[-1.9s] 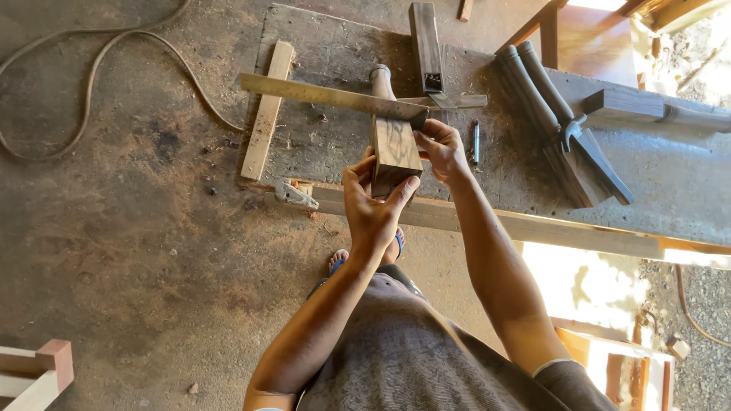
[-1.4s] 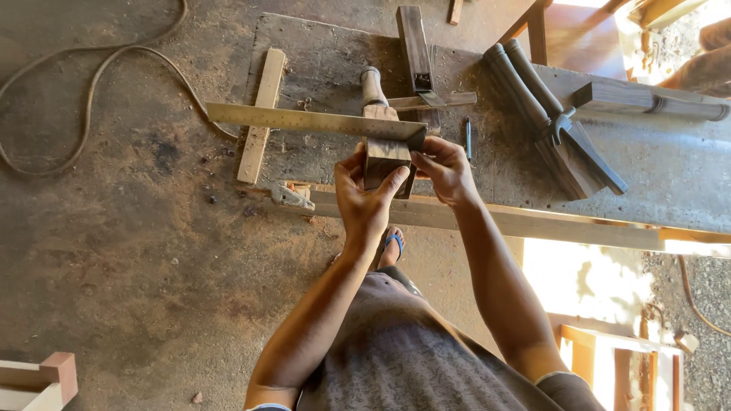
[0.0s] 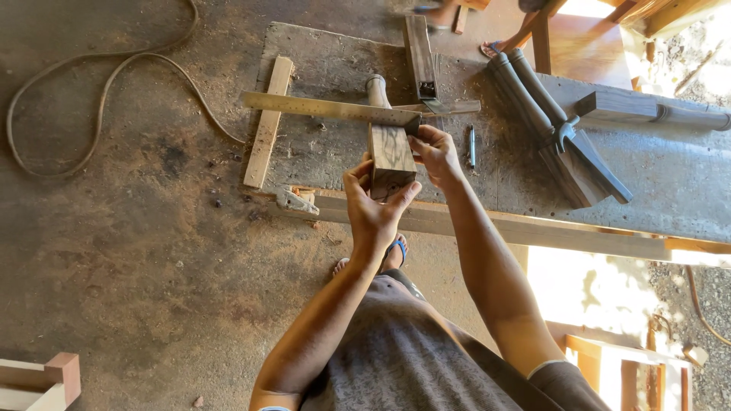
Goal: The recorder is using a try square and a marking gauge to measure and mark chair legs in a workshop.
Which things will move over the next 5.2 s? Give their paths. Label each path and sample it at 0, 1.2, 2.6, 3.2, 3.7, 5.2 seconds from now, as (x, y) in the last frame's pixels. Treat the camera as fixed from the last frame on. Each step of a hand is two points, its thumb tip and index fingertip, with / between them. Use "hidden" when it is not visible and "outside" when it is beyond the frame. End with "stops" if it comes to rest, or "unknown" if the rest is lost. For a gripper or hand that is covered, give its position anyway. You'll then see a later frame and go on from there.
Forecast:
metal try square with dark handle: (345, 111) (422, 76) (425, 78) (421, 79) (414, 79) (420, 90)
left hand: (416, 185)/(372, 165) (426, 162)/(384, 144) (424, 158)/(383, 141) (421, 158)/(380, 140) (417, 158)/(377, 141) (392, 186)/(368, 161)
right hand: (408, 137)/(406, 133) (464, 133)/(464, 130) (467, 134)/(466, 132) (464, 136)/(463, 133) (458, 136)/(457, 131) (469, 155)/(468, 153)

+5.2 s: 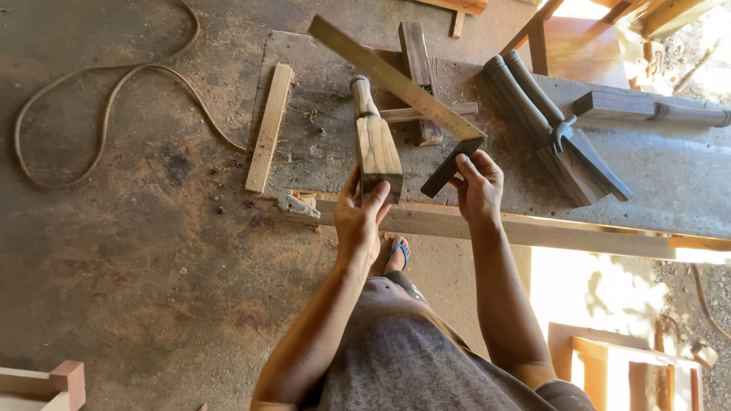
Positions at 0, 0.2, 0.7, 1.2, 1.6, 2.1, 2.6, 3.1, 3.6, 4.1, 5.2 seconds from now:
turned wooden chair leg: (372, 135) (371, 126) (375, 122) (374, 117) (375, 116) (375, 116) (370, 135) (377, 137) (371, 157) (384, 159) (393, 174)
metal try square with dark handle: (411, 94) (432, 86) (446, 87) (448, 84) (449, 82) (448, 83) (360, 109) (342, 113) (405, 123) (341, 202) (419, 143)
left hand: (385, 187)/(362, 164) (382, 167)/(358, 150) (383, 158)/(359, 144) (383, 153)/(358, 138) (382, 152)/(358, 137) (384, 151)/(360, 136) (394, 190)/(346, 165) (409, 182)/(334, 147) (379, 244)/(345, 219) (379, 255)/(365, 223) (365, 179)/(364, 172)
right hand: (462, 156)/(460, 154) (474, 156)/(474, 156) (486, 157)/(484, 156) (488, 154)/(488, 155) (489, 153)/(487, 153) (488, 153)/(488, 155) (418, 143)/(416, 136) (400, 136)/(398, 130) (438, 172)/(439, 171) (392, 243)/(387, 242) (392, 230)/(427, 210)

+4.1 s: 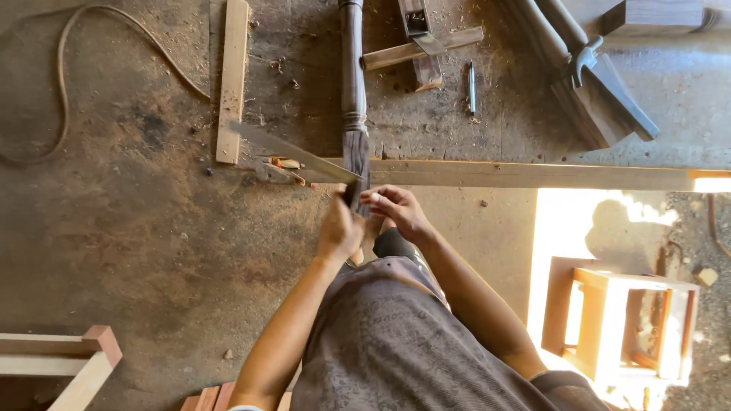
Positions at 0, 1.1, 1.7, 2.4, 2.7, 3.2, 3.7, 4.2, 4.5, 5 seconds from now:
turned wooden chair leg: (354, 103) (357, 133) (347, 108) (354, 110) (341, 102) (316, 83) (316, 83) (307, 73) (287, 44) (277, 8)
metal try square with dark handle: (311, 161) (393, 81) (383, 51) (388, 63) (267, 29) (423, 188) (507, 211) (480, 201) (454, 194) (452, 193)
left hand: (359, 216)/(341, 182) (334, 132)/(331, 123) (320, 105)/(318, 97) (325, 108)/(324, 101) (270, 85)/(265, 83) (407, 202)/(408, 195) (329, 184)/(350, 195) (328, 171)/(350, 167) (282, 112)/(326, 103) (236, 50)/(305, 28)
right hand: (373, 201)/(368, 200) (360, 205)/(400, 178) (333, 173)/(379, 146) (348, 179)/(392, 150) (364, 205)/(391, 187) (425, 200)/(415, 194) (476, 214)/(471, 212) (438, 221)/(434, 223) (413, 220)/(409, 223) (408, 221)/(406, 223)

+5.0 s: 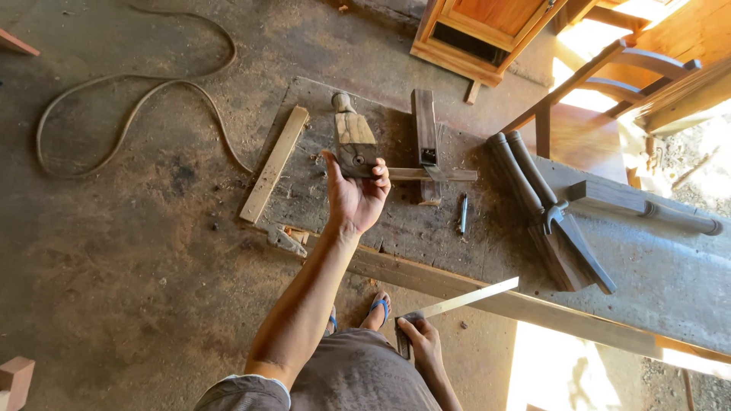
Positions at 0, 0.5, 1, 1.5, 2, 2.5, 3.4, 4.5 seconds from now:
turned wooden chair leg: (353, 132) (354, 133) (355, 133) (378, 131) (374, 127) (374, 126) (375, 125) (356, 197)
metal try square with dark handle: (449, 305) (447, 303) (446, 303) (448, 292) (452, 299) (451, 299) (451, 297) (493, 215)
left hand: (321, 151)/(372, 151) (324, 153)/(375, 152) (329, 154)/(377, 154) (362, 152)/(399, 162) (349, 144)/(395, 149) (350, 143)/(394, 148) (349, 141)/(393, 146) (335, 272)/(313, 275)
right hand: (404, 320)/(401, 322) (402, 320)/(399, 322) (401, 320)/(398, 322) (396, 316)/(394, 318) (399, 319)/(398, 320) (401, 318)/(399, 318) (402, 316)/(400, 316) (482, 267)/(492, 261)

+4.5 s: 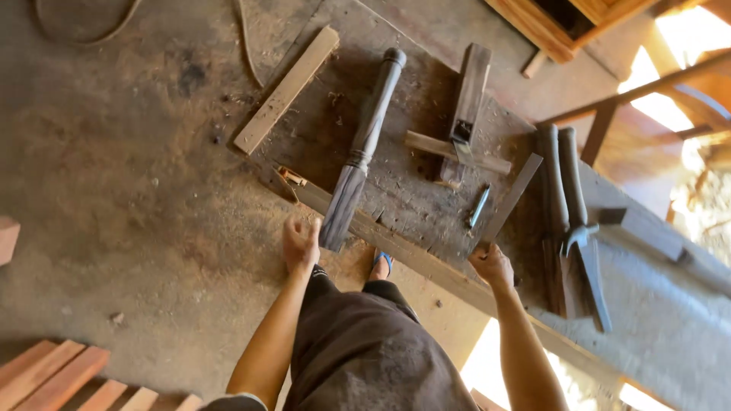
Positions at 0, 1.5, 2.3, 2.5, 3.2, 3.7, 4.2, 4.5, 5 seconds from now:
turned wooden chair leg: (364, 146) (393, 235) (445, 267) stops
metal try square with dark handle: (505, 209) (580, 295) stops
wooden hand plane with cross handle: (465, 118) (501, 195) (474, 255) (433, 286) (453, 310) (442, 310) (407, 273) (459, 314) (450, 258)
left hand: (320, 220)/(297, 215) (470, 260)/(422, 274) (412, 262)/(370, 243) (459, 274)/(401, 245) (464, 283)/(414, 267) (468, 294)/(423, 274) (423, 249)/(382, 240) (477, 298)/(446, 278) (495, 266)/(471, 246)
right hand: (472, 256)/(484, 252) (486, 210)/(494, 178) (457, 249)/(450, 198) (400, 234)/(392, 214) (437, 270)/(419, 239) (444, 261)/(419, 239) (407, 252)/(381, 208) (466, 263)/(439, 246) (408, 249)/(383, 215)

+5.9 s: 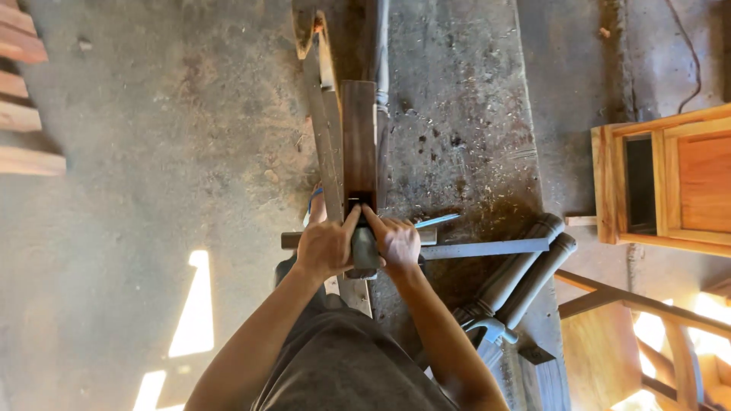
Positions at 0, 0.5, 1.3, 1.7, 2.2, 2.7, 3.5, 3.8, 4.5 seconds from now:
wooden hand plane with cross handle: (361, 183) (368, 80) (370, 105) (371, 133) (370, 157) (367, 186) (363, 114) (380, 136) (427, 101)
left hand: (383, 267)/(356, 204) (386, 160)/(361, 110) (381, 180)/(365, 136) (381, 207)/(365, 153) (373, 226)/(370, 177) (378, 252)/(371, 212) (358, 190)/(359, 144) (368, 219)/(372, 165) (419, 177)/(417, 120)
right hand: (378, 225)/(368, 203) (367, 142)/(374, 103) (373, 169)/(374, 126) (372, 192)/(393, 134) (367, 206)/(394, 160) (391, 236)/(387, 191) (367, 187)/(382, 128) (366, 202)/(401, 152) (382, 165)/(413, 117)

